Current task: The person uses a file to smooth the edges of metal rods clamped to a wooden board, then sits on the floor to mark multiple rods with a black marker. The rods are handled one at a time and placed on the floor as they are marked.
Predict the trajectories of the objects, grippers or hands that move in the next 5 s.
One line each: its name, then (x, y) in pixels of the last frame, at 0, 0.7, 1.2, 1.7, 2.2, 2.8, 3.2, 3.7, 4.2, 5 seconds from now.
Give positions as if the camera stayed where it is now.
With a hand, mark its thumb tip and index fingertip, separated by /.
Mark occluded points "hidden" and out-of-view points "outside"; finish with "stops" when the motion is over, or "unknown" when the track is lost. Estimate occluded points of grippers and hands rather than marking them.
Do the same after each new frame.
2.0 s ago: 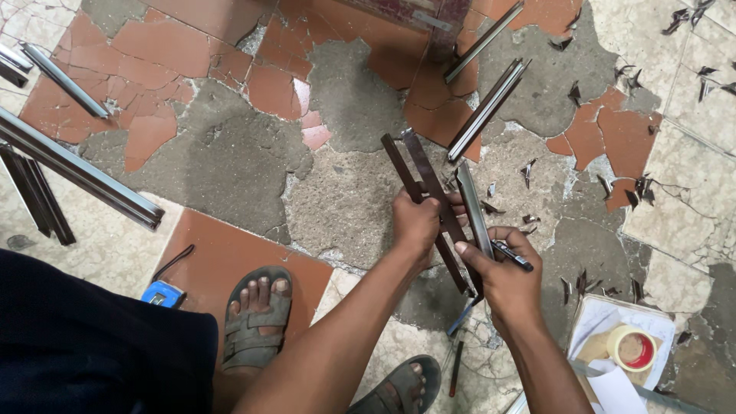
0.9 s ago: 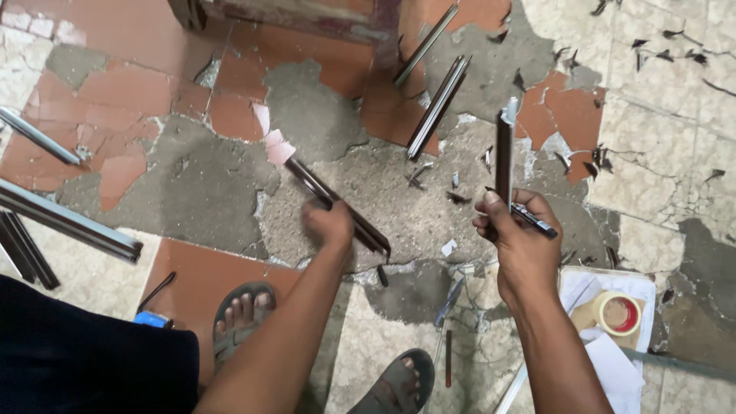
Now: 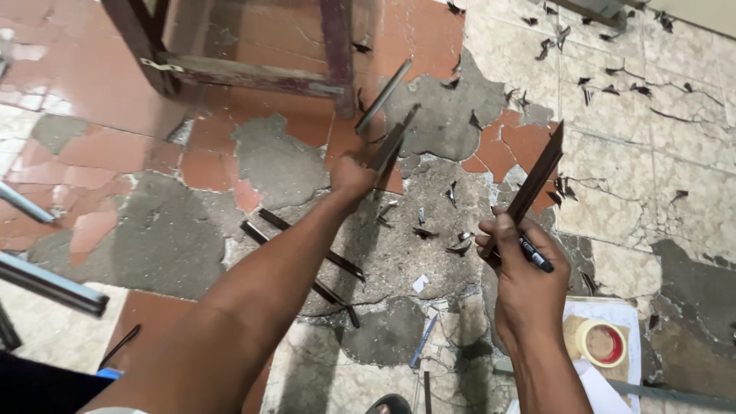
black marker: (530, 248) (503, 291) (547, 354) (487, 315) (566, 350) (549, 350) (486, 329) (468, 312) (518, 337) (573, 405)
silver and brown rod with angled ends: (526, 191) (441, 266) (446, 314) (439, 296) (394, 265) (397, 267) (397, 271) (381, 263) (365, 251) (360, 225)
dark brown metal rod: (385, 149) (407, 225) (395, 252) (383, 239) (362, 238) (357, 240) (354, 242) (343, 241) (336, 231) (333, 208)
left hand: (382, 166)/(376, 165) (355, 192)/(364, 209) (291, 213)/(361, 254) (424, 280)/(443, 260) (396, 230)/(389, 245) (395, 224)/(382, 251) (403, 233)/(384, 257) (405, 242)/(383, 260) (394, 225)/(380, 247) (381, 203)/(372, 232)
right hand: (502, 220)/(494, 213) (475, 295)/(485, 268) (512, 344)/(534, 320) (460, 316)/(472, 292) (510, 341)/(529, 304) (496, 335)/(503, 307) (452, 333)/(468, 302) (434, 315)/(447, 286) (480, 320)/(477, 302) (549, 385)/(573, 327)

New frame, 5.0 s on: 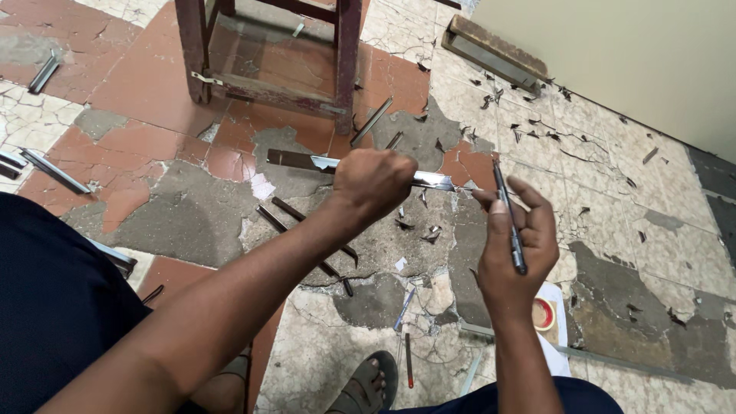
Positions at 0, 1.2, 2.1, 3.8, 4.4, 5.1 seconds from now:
black marker: (508, 216) (454, 234) (458, 241) (433, 217) (480, 219) (489, 218)
silver and brown rod with angled ends: (383, 173) (384, 171) (387, 172) (414, 235) (393, 191) (399, 184)
dark brown metal rod: (359, 169) (358, 167) (362, 168) (387, 224) (369, 188) (372, 180)
left hand: (398, 156)/(390, 178) (407, 151)/(393, 175) (410, 158)/(394, 180) (426, 238)/(425, 231) (412, 181)/(401, 203) (417, 172)/(408, 200)
right hand: (497, 204)/(506, 181) (445, 215)/(453, 197) (445, 220)/(452, 200) (407, 220)/(415, 196) (444, 225)/(460, 198) (455, 212)/(465, 195)

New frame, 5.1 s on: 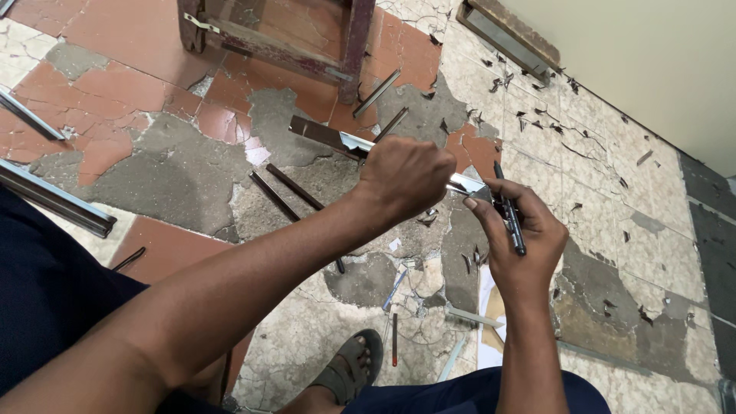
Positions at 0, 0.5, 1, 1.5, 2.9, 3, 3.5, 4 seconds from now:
black marker: (509, 210) (525, 209) (417, 219) (399, 220) (436, 223) (470, 206) (395, 222) (349, 225)
silver and brown rod with angled ends: (414, 164) (416, 167) (410, 202) (409, 205) (421, 207) (421, 205) (362, 191) (321, 208)
dark brown metal rod: (385, 158) (388, 160) (391, 189) (392, 190) (402, 196) (401, 193) (352, 184) (311, 202)
left hand: (433, 153)/(420, 182) (442, 161)/(420, 185) (443, 193)/(458, 194) (438, 212)/(458, 214) (458, 235)/(444, 235) (446, 221)/(425, 222) (383, 209)/(378, 213) (296, 220)/(280, 205)
right hand: (474, 200)/(486, 183) (487, 202)/(504, 181) (405, 209)/(406, 188) (385, 214)/(387, 193) (412, 204)/(409, 187) (447, 195)/(445, 174) (384, 222)/(388, 212) (338, 226)/(344, 216)

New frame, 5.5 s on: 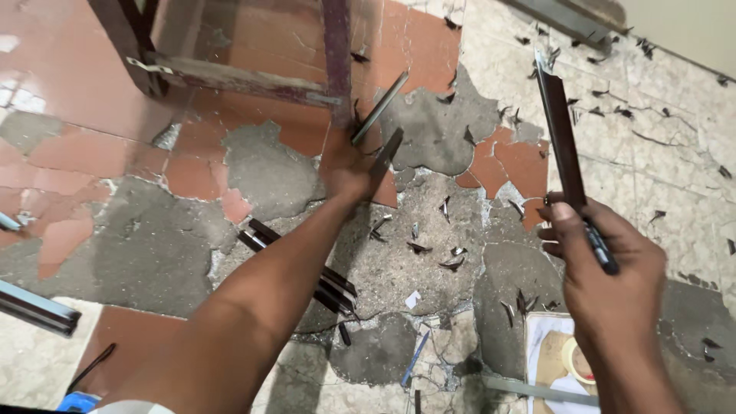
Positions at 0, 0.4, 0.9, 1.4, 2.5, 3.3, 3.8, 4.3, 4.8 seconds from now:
black marker: (596, 244) (574, 263) (463, 312) (529, 313) (557, 336) (587, 358) outside outside outside
silver and brown rod with angled ends: (561, 140) (547, 164) (420, 222) (461, 259) (418, 284) (402, 292) (471, 316) (472, 302) (464, 327)
dark brown metal rod: (381, 164) (383, 138) (376, 167) (418, 246) (378, 290) (380, 309) outside outside outside
left hand: (368, 166)/(358, 169) (342, 192)/(344, 185) (411, 245)/(448, 241) (409, 284)/(416, 265) (424, 283)/(413, 282) (433, 288)/(424, 287) (512, 323)/(504, 318) (518, 330)/(515, 317) (521, 348)/(534, 338)
right hand: (559, 210)/(552, 206) (541, 236)/(538, 224) (431, 298)/(449, 267) (495, 301)/(507, 288) (509, 334)/(512, 319) (520, 348)/(527, 332) (575, 372)/(561, 361) (554, 380)/(552, 358) (555, 402)/(557, 382)

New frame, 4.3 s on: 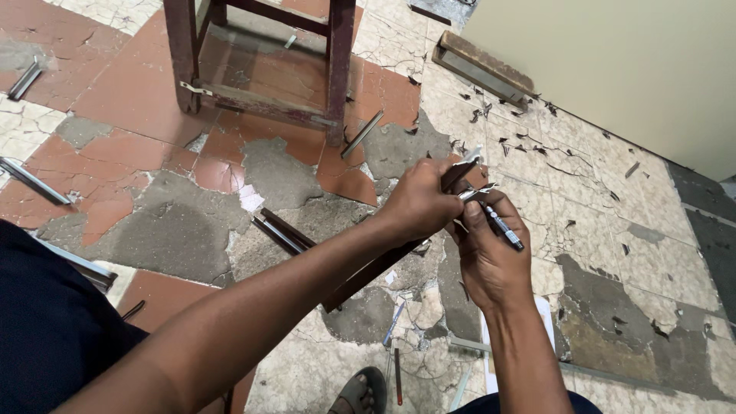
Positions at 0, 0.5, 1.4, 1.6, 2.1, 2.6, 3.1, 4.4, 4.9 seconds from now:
black marker: (499, 224) (501, 227) (509, 225) (521, 216) (506, 217) (442, 215) (456, 221) (467, 239) (449, 236)
silver and brown rod with angled ends: (435, 190) (431, 199) (412, 198) (406, 192) (402, 189) (390, 198) (384, 204) (384, 189) (382, 187)
dark brown metal rod: (403, 248) (403, 261) (393, 203) (391, 195) (382, 192) (363, 195) (360, 203) (356, 187) (355, 187)
left hand: (458, 200)/(456, 195) (459, 203)/(465, 200) (436, 197)/(427, 195) (428, 193)/(419, 195) (424, 183)/(415, 194) (406, 195)/(400, 207) (399, 208)/(395, 213) (402, 181)/(391, 201) (401, 177)/(391, 199)
right hand: (472, 206)/(472, 200) (471, 204)/(472, 199) (481, 205)/(493, 197) (502, 202)/(503, 192) (491, 205)/(490, 198) (432, 219)/(432, 199) (428, 224)/(438, 206) (457, 224)/(461, 204) (440, 224)/(449, 205)

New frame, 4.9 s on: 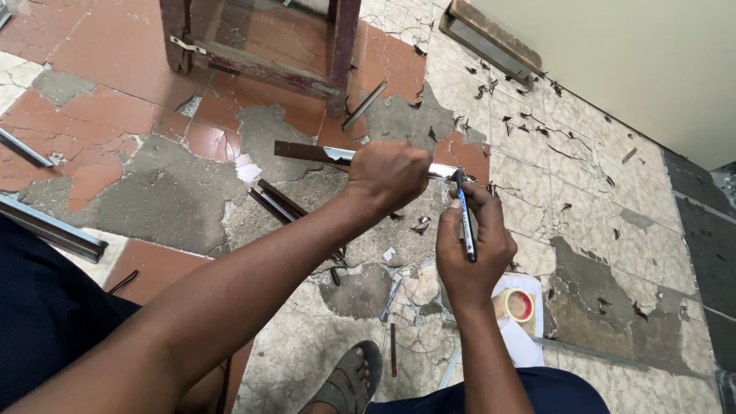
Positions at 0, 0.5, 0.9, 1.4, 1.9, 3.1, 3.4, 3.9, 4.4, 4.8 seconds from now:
black marker: (466, 217) (460, 221) (459, 218) (447, 224) (451, 228) (450, 217) (461, 215) (392, 226) (392, 224) (391, 230)
silver and brown rod with angled ends: (392, 163) (392, 165) (391, 163) (389, 163) (394, 163) (402, 178) (408, 181) (410, 208) (415, 210) (406, 212)
dark brown metal rod: (363, 161) (363, 162) (362, 161) (359, 161) (363, 160) (380, 169) (384, 170) (390, 189) (396, 192) (389, 194)
left hand: (413, 153)/(400, 176) (415, 153)/(403, 176) (414, 154)/(403, 175) (409, 153)/(400, 175) (416, 155)/(404, 174) (417, 182)/(398, 190) (422, 178)/(405, 188) (416, 181)/(431, 194) (411, 201)/(424, 187) (430, 186)/(424, 191)
right hand: (457, 204)/(467, 186) (453, 205)/(462, 189) (451, 205)/(458, 189) (443, 205)/(450, 189) (439, 215)/(446, 193) (441, 216)/(441, 199) (436, 209)/(448, 188) (383, 216)/(385, 197) (381, 214)/(385, 201) (380, 222)/(382, 205)

